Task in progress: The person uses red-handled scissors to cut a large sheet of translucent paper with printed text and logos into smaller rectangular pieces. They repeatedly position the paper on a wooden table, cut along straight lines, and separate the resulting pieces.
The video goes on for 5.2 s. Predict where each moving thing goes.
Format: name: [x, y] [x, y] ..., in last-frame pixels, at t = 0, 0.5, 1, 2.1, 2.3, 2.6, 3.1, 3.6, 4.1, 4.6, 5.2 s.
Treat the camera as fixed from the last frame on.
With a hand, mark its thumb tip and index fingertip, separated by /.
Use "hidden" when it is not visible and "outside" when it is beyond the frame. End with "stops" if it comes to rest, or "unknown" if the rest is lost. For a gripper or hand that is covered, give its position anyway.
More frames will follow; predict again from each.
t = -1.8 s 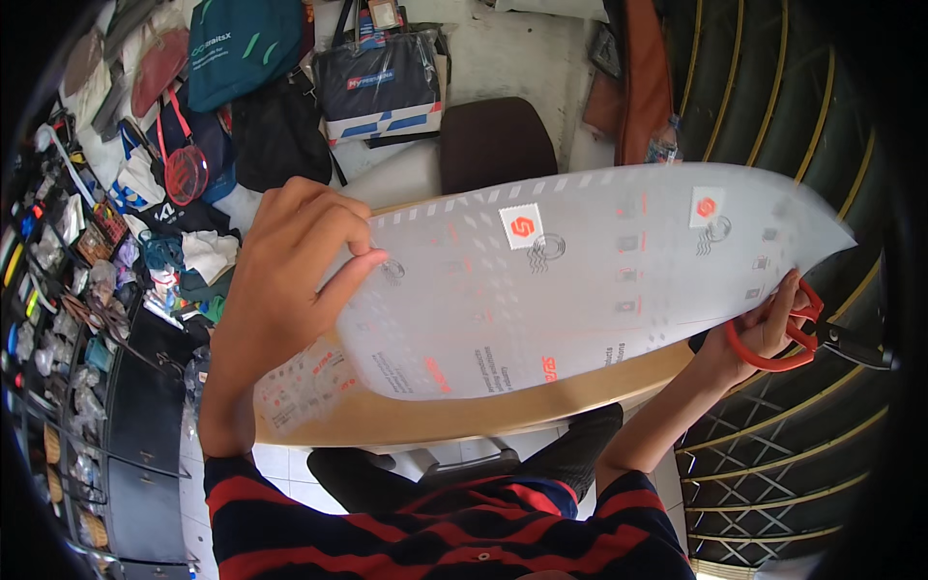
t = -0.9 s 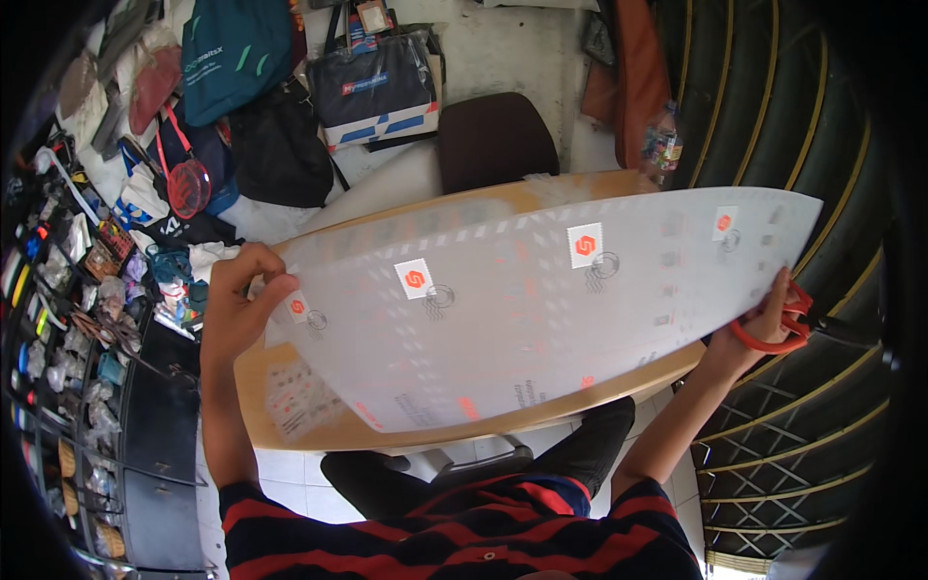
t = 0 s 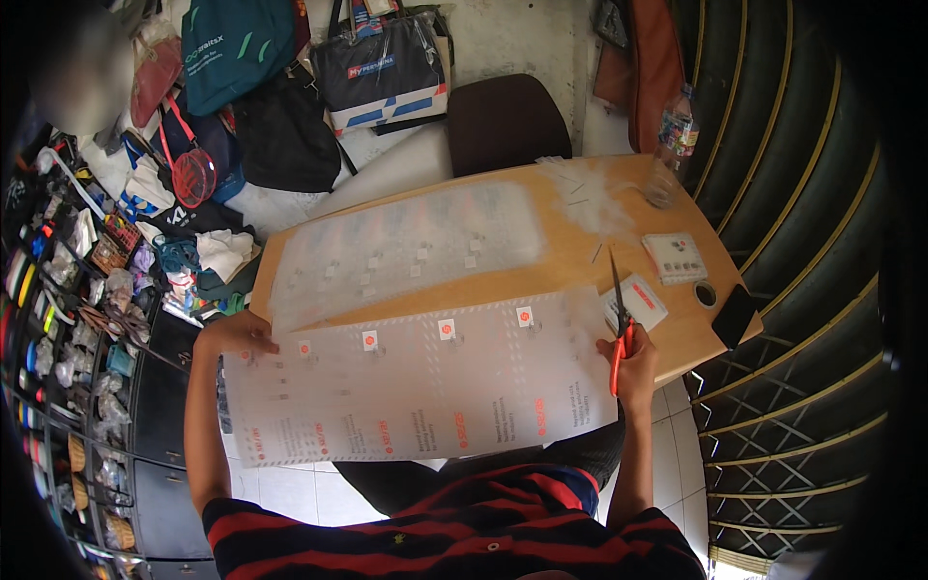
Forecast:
red-handled scissors: [622, 319] [577, 329] [575, 329] [610, 455] [598, 482] [583, 484] [580, 461] [577, 458] [580, 451] [584, 443] [589, 433]
large translucent printed sheet: [420, 380] [405, 379] [424, 374] [434, 377] [444, 379] stops
left hand: [272, 354]/[262, 352] [256, 332]/[258, 330] [300, 311]/[298, 296] [530, 300]/[524, 296] [524, 294]/[518, 290] stops
right hand: [599, 343]/[617, 344] [577, 343]/[588, 339] [576, 344]/[587, 335] [608, 465]/[592, 477] [595, 492]/[581, 510] [572, 500]/[567, 513] [569, 471]/[568, 487] [571, 468]/[569, 499] [567, 466]/[574, 479] [572, 454]/[579, 474] [578, 443]/[584, 468]

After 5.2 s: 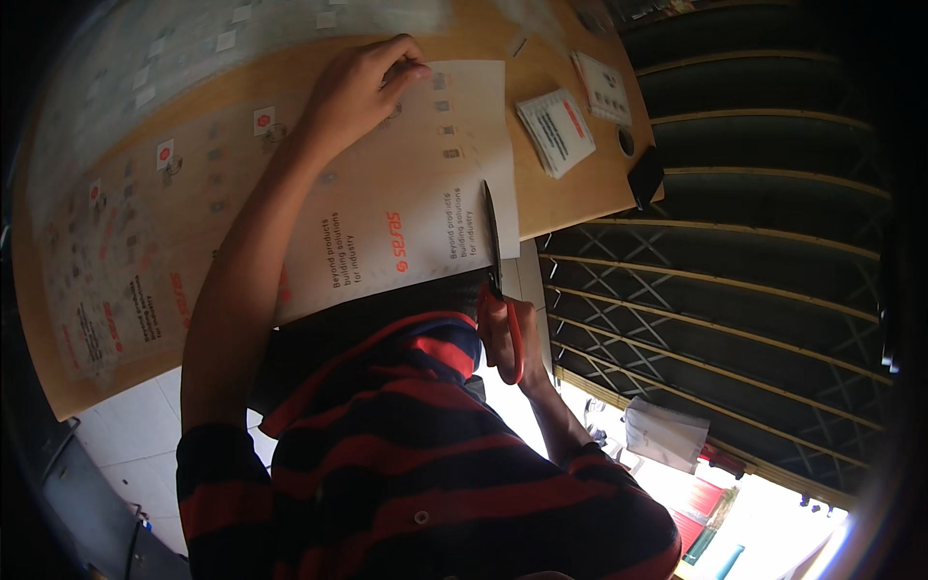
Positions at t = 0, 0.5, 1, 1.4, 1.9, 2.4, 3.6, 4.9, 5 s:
red-handled scissors: [497, 284] [500, 270] [504, 258] [503, 255] [502, 247] [507, 237] [507, 199] [504, 163] [501, 156]
right hand: [494, 303]/[486, 325] [495, 282]/[491, 314] [499, 274]/[490, 308] [508, 264]/[488, 318] [503, 254]/[489, 306] [518, 240]/[493, 298] [512, 200]/[495, 263] [505, 158]/[496, 223] [501, 151]/[498, 219]

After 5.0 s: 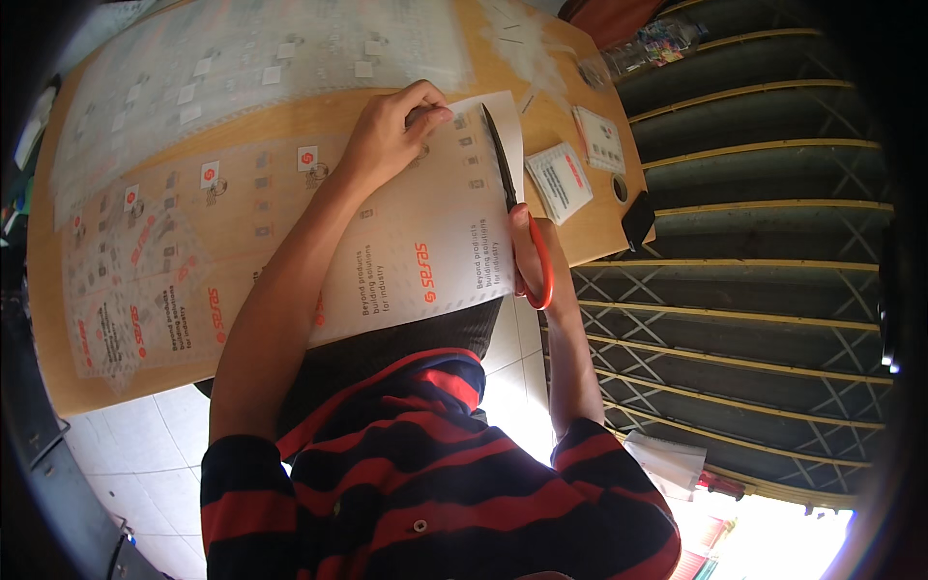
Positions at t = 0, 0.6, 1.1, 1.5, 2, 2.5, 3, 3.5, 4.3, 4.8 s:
red-handled scissors: [513, 206] [508, 183] [550, 126] [483, 142] [513, 104] [540, 33] [490, 147] [564, 207] [488, 315] [482, 307]
large translucent printed sheet: [309, 248] [308, 248] [297, 243] [268, 257] [264, 254] [276, 241] [276, 248] [306, 229] [346, 235] [346, 235]
narrow translucent paper strip: hidden hidden [516, 188] [518, 155] [520, 128] [521, 109] [527, 104] stops
left hand: [448, 114]/[439, 112] [449, 114]/[439, 111] [437, 106]/[427, 111] [390, 83]/[381, 108] [387, 85]/[374, 111] [411, 90]/[409, 120] [435, 117]/[417, 122] [357, 108]/[340, 107] [365, 104]/[350, 102] [365, 103]/[353, 101]
right hand: [515, 202]/[508, 262] [508, 181]/[509, 243] [528, 124]/[533, 175] [489, 170]/[502, 155] [506, 122]/[521, 112] [532, 46]/[550, 48] [461, 187]/[480, 185] [534, 230]/[529, 235] [485, 337]/[488, 353] [489, 328]/[482, 358]

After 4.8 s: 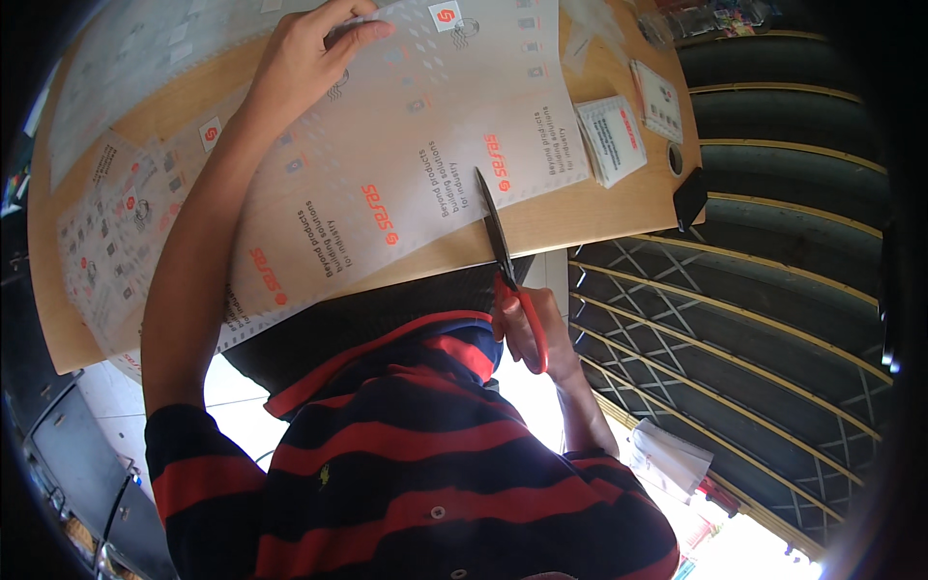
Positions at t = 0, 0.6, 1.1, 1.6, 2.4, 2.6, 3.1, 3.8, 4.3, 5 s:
red-handled scissors: [508, 271] [512, 255] [516, 252] [517, 239] [517, 220] [517, 218] [516, 199] [511, 183] [508, 173] [497, 149]
large translucent printed sheet: [352, 177] [349, 177] [347, 177] [346, 180] [335, 176] [331, 175] [325, 175] [317, 176] [315, 175] [290, 188]
right hand: [512, 299]/[501, 329] [520, 291]/[512, 309] [523, 289]/[512, 288] [524, 261]/[519, 301] [526, 235]/[518, 273] [520, 226]/[525, 274] [520, 209]/[529, 274] [514, 188]/[524, 260] [507, 182]/[522, 249] [491, 158]/[511, 214]

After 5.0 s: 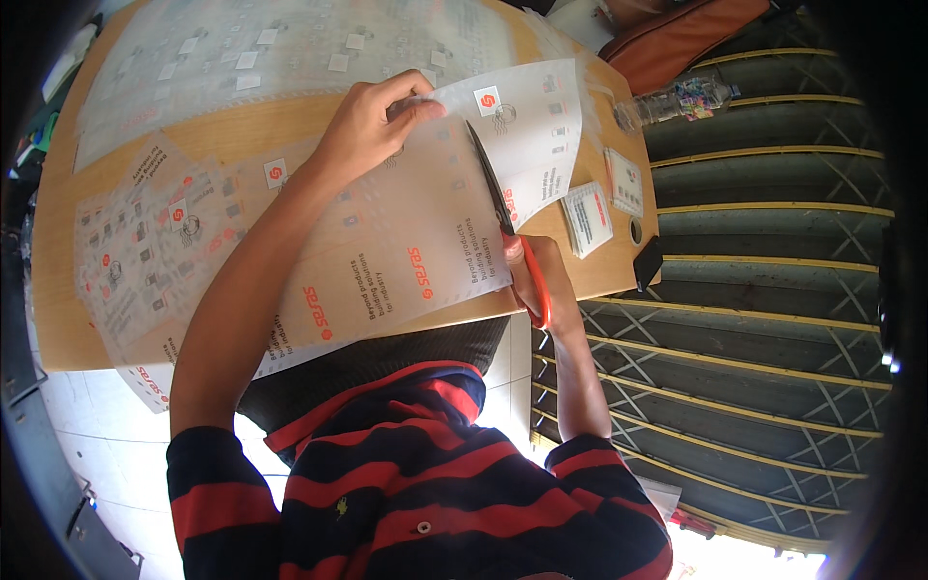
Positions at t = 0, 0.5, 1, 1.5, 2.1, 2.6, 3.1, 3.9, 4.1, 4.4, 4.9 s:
red-handled scissors: [508, 228] [504, 215] [502, 202] [497, 188] [497, 172] [542, 228] [544, 297] [476, 368] [435, 396] [424, 380] [425, 379]
large translucent printed sheet: [355, 239] [344, 242] [334, 243] [329, 245] [324, 245] [317, 252] [280, 241] stops
translucent paper piece with stamp logo: hidden hidden hidden hidden hidden [491, 161] [491, 161] [542, 217] [398, 292] [375, 305] [378, 308]
left hand: [435, 108]/[424, 109] [435, 106]/[422, 108] [436, 107]/[422, 108] [439, 109]/[423, 110] [445, 111]/[428, 112] [439, 125]/[413, 132] [435, 117]/[400, 67] [403, 158]/[381, 139] [327, 300]/[301, 285] [333, 334]/[307, 322] [331, 341]/[312, 328]
right hand: [509, 236]/[510, 279] [505, 228]/[509, 266] [504, 215]/[513, 258] [499, 200]/[506, 243] [495, 177]/[510, 232] [544, 239]/[522, 270] [556, 308]/[509, 324] [479, 398]/[459, 392] [435, 423]/[436, 420] [426, 411]/[426, 412] [428, 408]/[429, 416]

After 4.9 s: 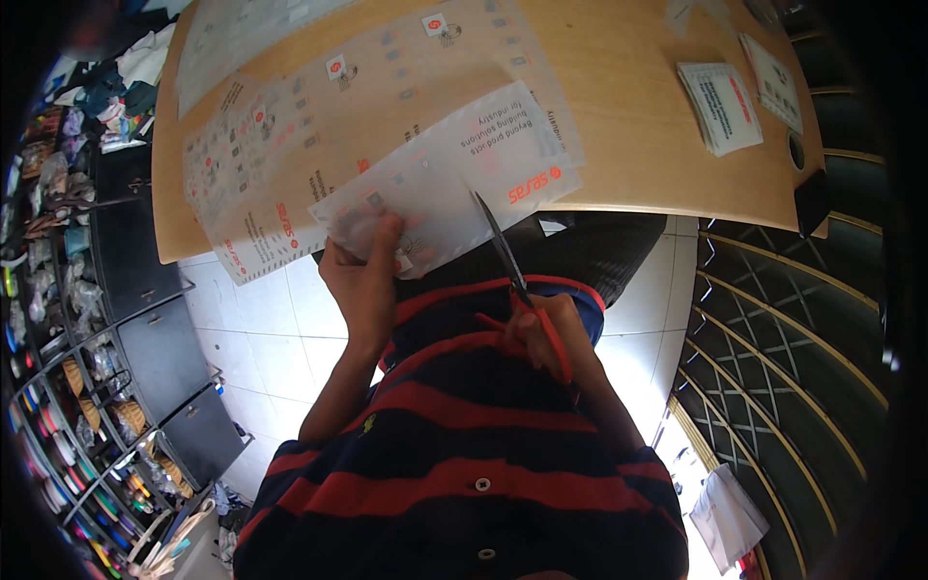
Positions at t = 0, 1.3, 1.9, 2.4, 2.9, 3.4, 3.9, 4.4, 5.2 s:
red-handled scissors: [519, 284] [512, 265] [493, 237] [602, 236] [706, 246] [599, 182] [483, 213] [582, 228] [545, 237]
large translucent printed sheet: [370, 128] [370, 128] [370, 128] [370, 128] [370, 128] [370, 128] [378, 148] [426, 181] [430, 154]
translucent paper piece with stamp logo: [435, 184] [433, 216] [409, 211] [495, 205] [638, 183] [526, 186] [128, 243] [200, 166] hidden
translucent paper piece with text: hidden hidden hidden [515, 125] [515, 125] [510, 163] [174, 201] [220, 140] [213, 141]
left hand: [389, 219]/[379, 209] [407, 231]/[386, 214] [399, 226]/[377, 204] [472, 221]/[458, 187] [502, 192]/[509, 164] [487, 242]/[500, 206] [162, 194]/[151, 180] [228, 166]/[219, 148] [438, 114]/[415, 43]
right hand: [512, 319]/[517, 330] [495, 298]/[504, 303] [498, 242]/[502, 298] [542, 256]/[546, 269] [672, 238]/[648, 219] [544, 218]/[529, 222] [506, 220]/[497, 180] [583, 235]/[574, 202] [549, 239]/[554, 194]

